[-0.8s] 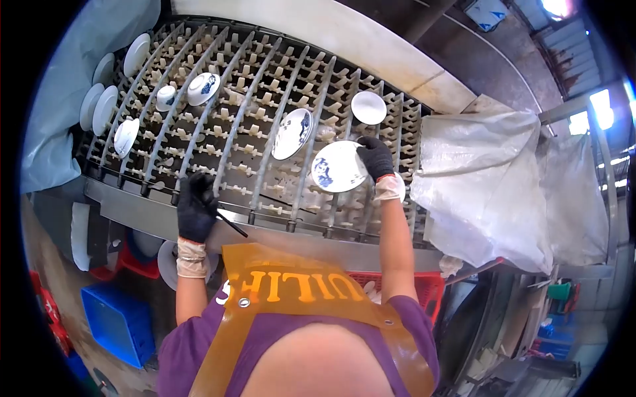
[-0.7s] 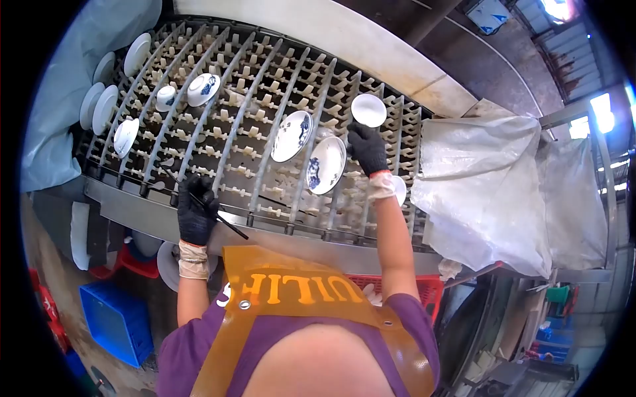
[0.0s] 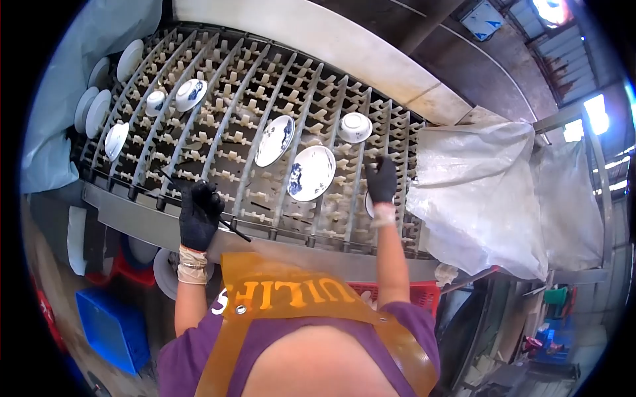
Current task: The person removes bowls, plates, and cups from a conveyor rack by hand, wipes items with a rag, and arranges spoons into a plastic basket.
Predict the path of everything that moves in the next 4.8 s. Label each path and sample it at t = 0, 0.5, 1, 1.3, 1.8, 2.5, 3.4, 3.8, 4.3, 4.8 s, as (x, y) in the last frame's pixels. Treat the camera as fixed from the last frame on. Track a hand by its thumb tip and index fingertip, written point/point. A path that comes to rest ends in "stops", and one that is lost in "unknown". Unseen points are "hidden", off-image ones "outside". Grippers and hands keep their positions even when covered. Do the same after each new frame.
black chopsticks: (213, 214) (225, 212) (273, 223) (280, 227) (288, 235) (259, 216) (287, 229) (283, 222) stops
white patterned bowl: (370, 203) (357, 184) (346, 187) stops
white patterned bowl: hidden (427, 224) (427, 224) (414, 214) (373, 223) stops
small white cup: hidden hidden hidden (427, 155) (427, 155) (426, 154) (419, 132) (403, 154) stops
left hand: (183, 192)/(200, 184) (203, 192)/(222, 185) (252, 201)/(270, 197) (260, 202)/(277, 197) (259, 204)/(275, 199) (253, 204)/(274, 199) (257, 201)/(268, 194) (258, 199)/(274, 190) stops
right hand: (367, 166)/(379, 156) (366, 189)/(376, 178) (371, 216)/(381, 206) (406, 217)/(414, 209) (399, 193)/(416, 180) (381, 162)/(386, 144) (411, 135)/(419, 123) (408, 156)/(411, 152) (435, 163)/(451, 154) (433, 159)/(445, 155)

